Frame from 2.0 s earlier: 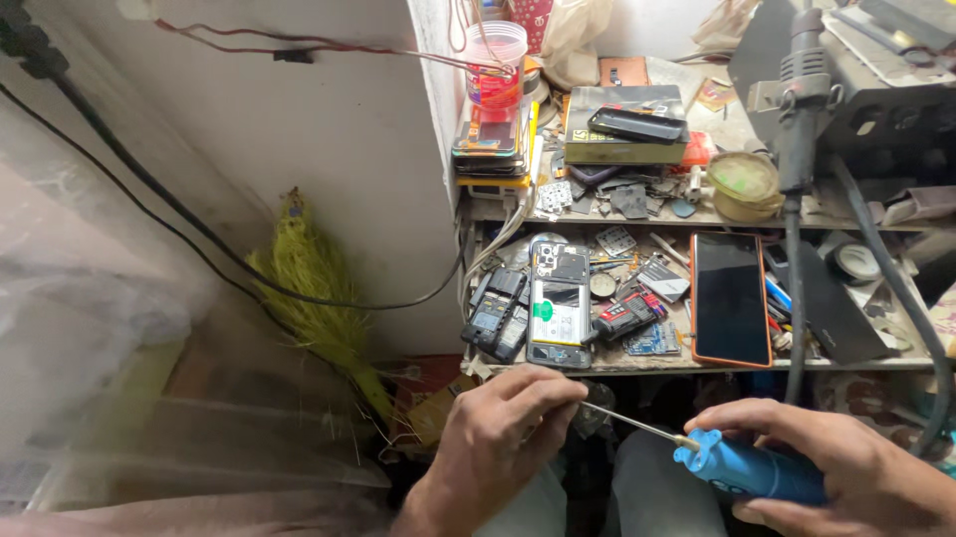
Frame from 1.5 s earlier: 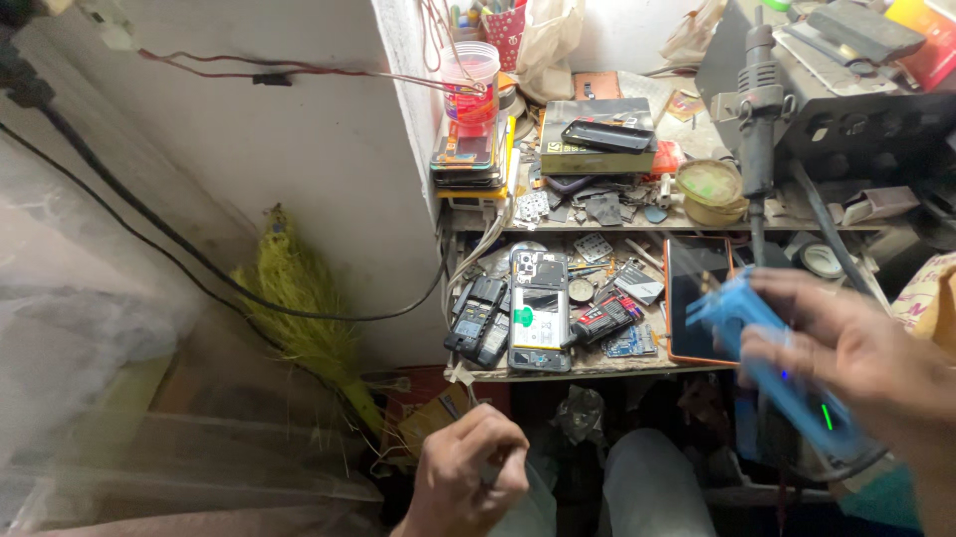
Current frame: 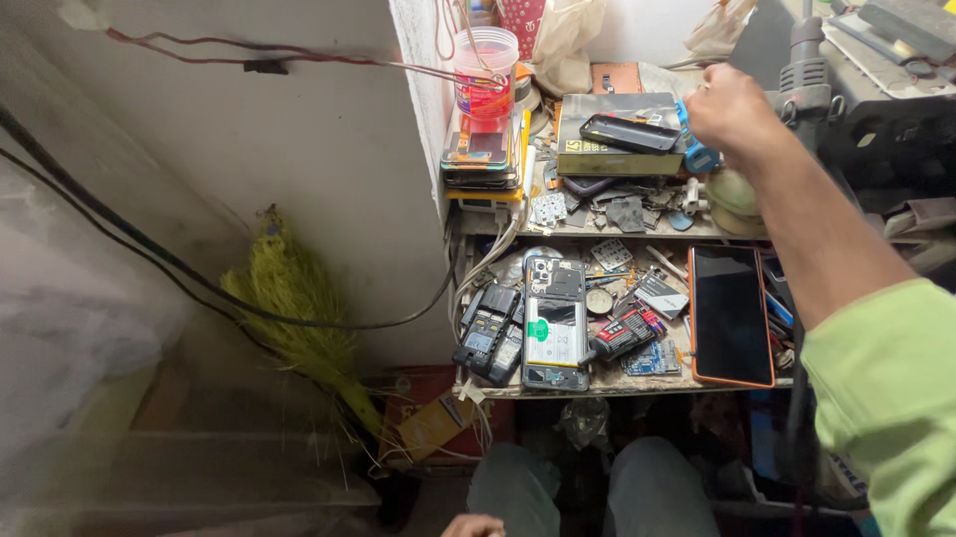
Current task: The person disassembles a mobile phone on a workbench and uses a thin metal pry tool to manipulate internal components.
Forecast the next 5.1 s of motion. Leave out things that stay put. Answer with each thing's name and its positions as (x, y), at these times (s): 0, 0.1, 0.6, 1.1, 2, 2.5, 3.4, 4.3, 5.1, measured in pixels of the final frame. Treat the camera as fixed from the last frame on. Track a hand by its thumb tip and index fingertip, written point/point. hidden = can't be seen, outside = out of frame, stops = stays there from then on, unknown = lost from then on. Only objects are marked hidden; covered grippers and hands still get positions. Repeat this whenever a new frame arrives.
black and red glue tube: (626, 333) (626, 333) (611, 343) (606, 344) (655, 482) (709, 444) (675, 461) (685, 436) (657, 460)
small black glue cap: hidden hidden hidden hidden (621, 466) (622, 408) (624, 332) stops
opened smartphone with white battery and green sticker: (556, 322) (556, 322) (556, 322) (556, 322) (556, 322) (556, 322) (556, 322) (578, 362) (611, 508)
right hand: (692, 101)/(704, 84) (691, 119)/(707, 90) (624, 363)/(603, 321) (622, 360)/(603, 319) (652, 508)/(626, 466) (715, 457)/(679, 422) (679, 482)/(668, 423) (678, 462)/(662, 430) (639, 493)/(625, 460)

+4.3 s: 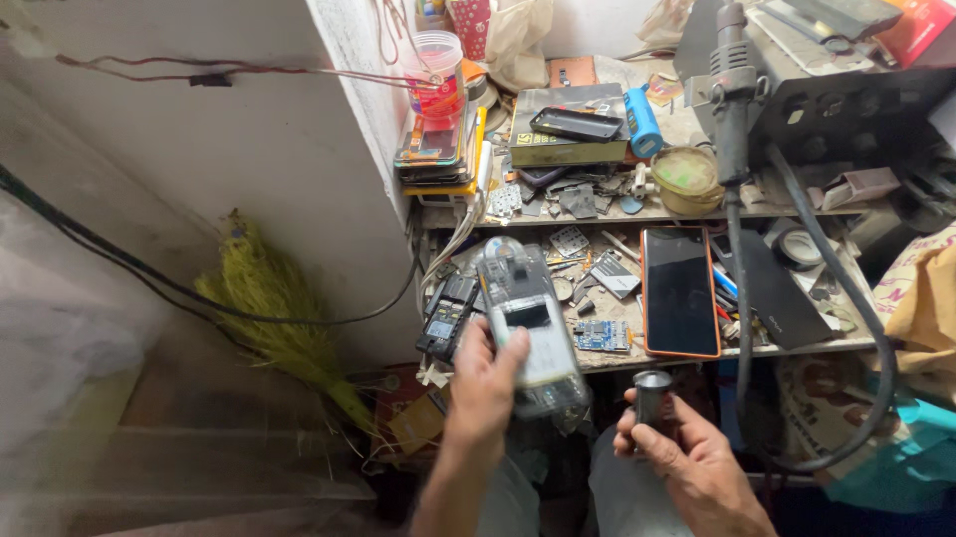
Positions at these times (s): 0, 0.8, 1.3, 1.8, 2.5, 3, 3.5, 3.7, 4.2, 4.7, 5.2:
black and red glue tube: (651, 406) (624, 429) (630, 432) (641, 435) (636, 459) (636, 466) (635, 467) (635, 467) (644, 448) (637, 458) (637, 464)
opened smartphone with white battery and green sticker: (535, 336) (570, 469) (584, 488) (589, 485) (591, 507) (594, 515) (595, 516) (596, 517) (599, 506) (589, 516) (593, 516)
left hand: (524, 334)/(518, 325) (534, 396)/(524, 367) (551, 387)/(537, 389) (526, 366)/(519, 385) (543, 430)/(545, 418) (539, 437)/(541, 431) (536, 447)/(546, 426) (537, 444)/(546, 423) (501, 430)/(516, 416) (534, 442)/(533, 435) (532, 448)/(535, 432)
right hand: (643, 430)/(630, 401) (606, 460)/(594, 432) (617, 471)/(606, 433) (623, 467)/(611, 432) (615, 492)/(615, 454) (614, 499)/(617, 468) (612, 498)/(616, 470) (612, 497)/(614, 470) (626, 482)/(616, 454) (617, 494)/(612, 457) (611, 493)/(614, 460)

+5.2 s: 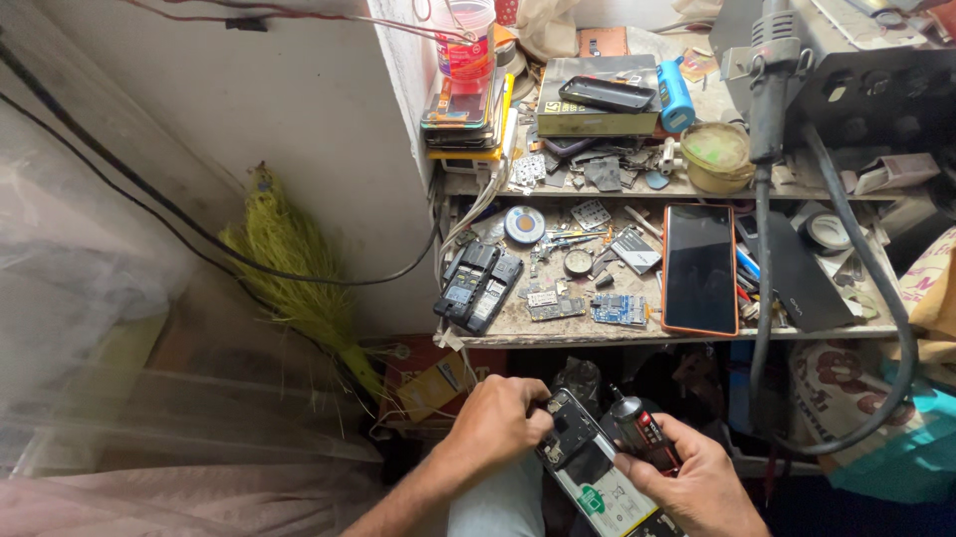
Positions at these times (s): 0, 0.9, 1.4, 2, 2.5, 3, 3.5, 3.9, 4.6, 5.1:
black and red glue tube: (644, 434) (658, 415) (649, 425) (650, 427) (651, 420) (651, 415) (642, 434) (643, 436) (641, 441) (653, 427)
left hand: (542, 411)/(546, 398) (513, 404)/(532, 396) (543, 405)/(537, 407) (532, 412)/(535, 410) (527, 411)/(537, 402) (525, 400)/(530, 411) (531, 422)/(529, 423) (531, 426)/(532, 422) (531, 424)/(536, 414) (524, 418)/(538, 404)
right hand: (617, 460)/(621, 430) (637, 445)/(630, 425) (627, 454)/(623, 430) (626, 455)/(627, 435) (628, 450)/(623, 430) (633, 445)/(623, 426) (618, 464)/(619, 435) (619, 464)/(620, 437) (615, 466)/(618, 438) (629, 457)/(627, 436)

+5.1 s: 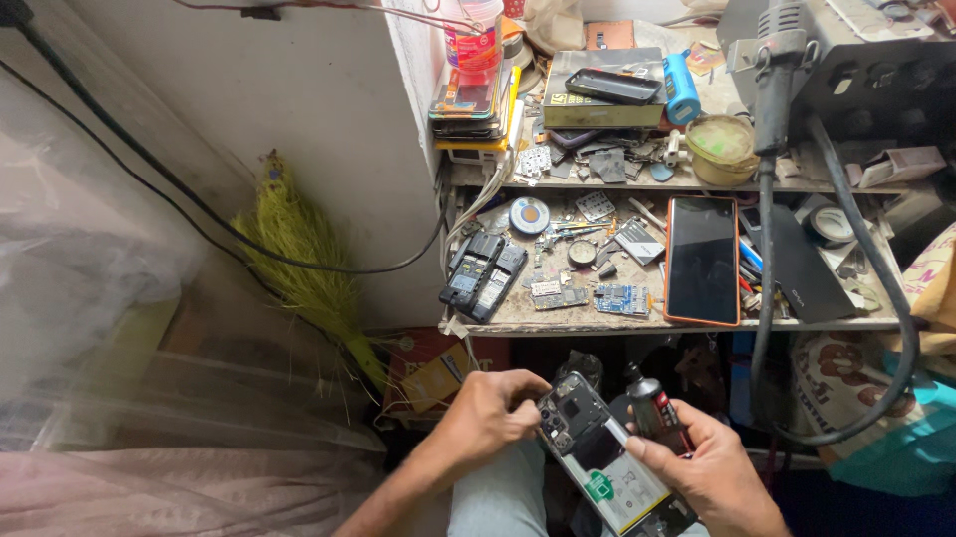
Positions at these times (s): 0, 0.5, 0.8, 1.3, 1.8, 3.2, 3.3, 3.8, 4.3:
black and red glue tube: (657, 416) (657, 411) (656, 422) (655, 419) (654, 413) (647, 425) (646, 426) (643, 432) (652, 419)
opened smartphone with white battery and green sticker: (608, 459) (609, 456) (606, 465) (608, 464) (607, 462) (602, 471) (600, 474) (601, 478) (607, 468)
left hand: (529, 405)/(543, 392) (538, 397)/(535, 397) (537, 410)/(533, 405) (526, 403)/(518, 405) (456, 381)/(457, 399) (523, 415)/(525, 429) (522, 416)/(520, 430) (524, 429)/(526, 422) (523, 420)/(525, 418)
right hand: (632, 445)/(631, 424) (636, 440)/(632, 423) (631, 452)/(627, 423) (631, 450)/(626, 427) (635, 443)/(625, 423) (626, 456)/(621, 430) (623, 458)/(617, 429) (620, 462)/(622, 435) (633, 449)/(625, 429)

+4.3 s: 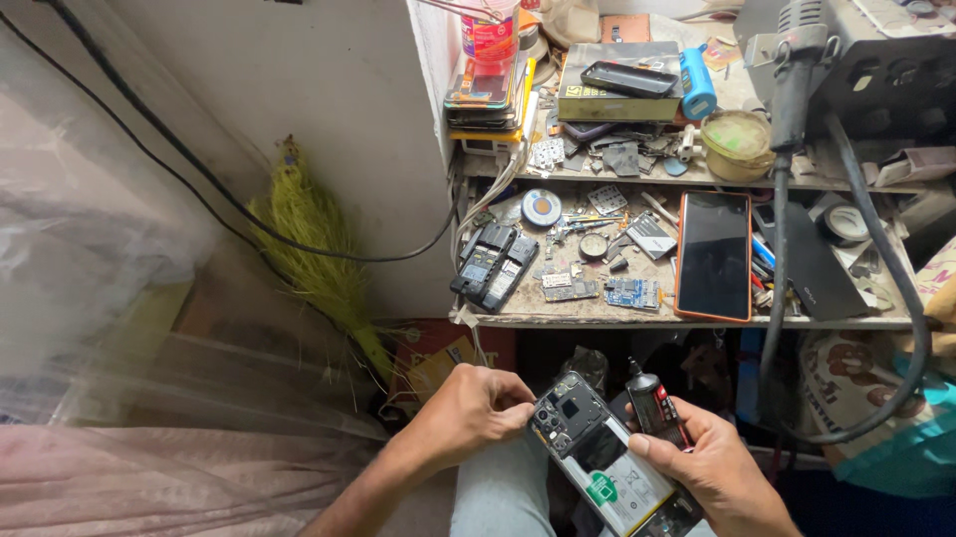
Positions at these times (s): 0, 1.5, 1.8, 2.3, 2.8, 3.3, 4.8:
black and red glue tube: (656, 412) (649, 420) (640, 427) (643, 426) (638, 427) (644, 421) (634, 443)
opened smartphone with white battery and green sticker: (609, 458) (600, 468) (596, 477) (599, 474) (595, 475) (599, 471) (595, 495)
left hand: (528, 408)/(529, 407) (522, 398)/(520, 402) (521, 412)/(524, 415) (522, 423)/(533, 406) (517, 421)/(533, 415) (510, 422)/(530, 400) (525, 422)/(530, 426)
right hand: (636, 441)/(628, 420) (628, 448)/(619, 426) (619, 458)/(613, 432) (622, 457)/(621, 431) (617, 457)/(611, 433) (623, 454)/(619, 430) (613, 475)/(612, 449)

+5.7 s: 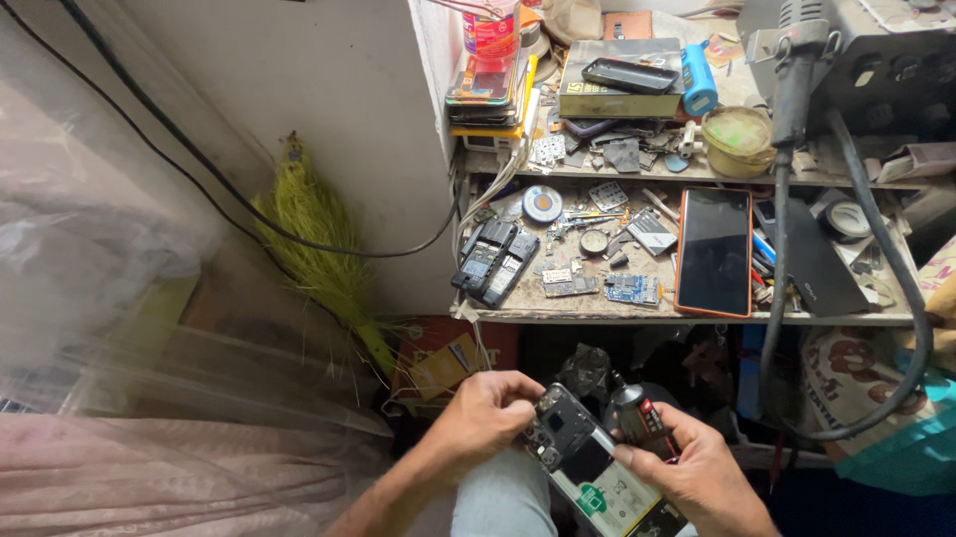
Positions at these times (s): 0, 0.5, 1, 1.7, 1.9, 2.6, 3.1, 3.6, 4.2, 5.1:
left hand: (530, 407)/(549, 404) (538, 390)/(537, 393) (540, 398)/(534, 399) (541, 394)/(543, 398) (543, 399)/(543, 388) (541, 392)/(545, 391) (531, 412)/(544, 395) (515, 404)/(534, 401) (525, 409)/(537, 388) (536, 408)/(536, 399)

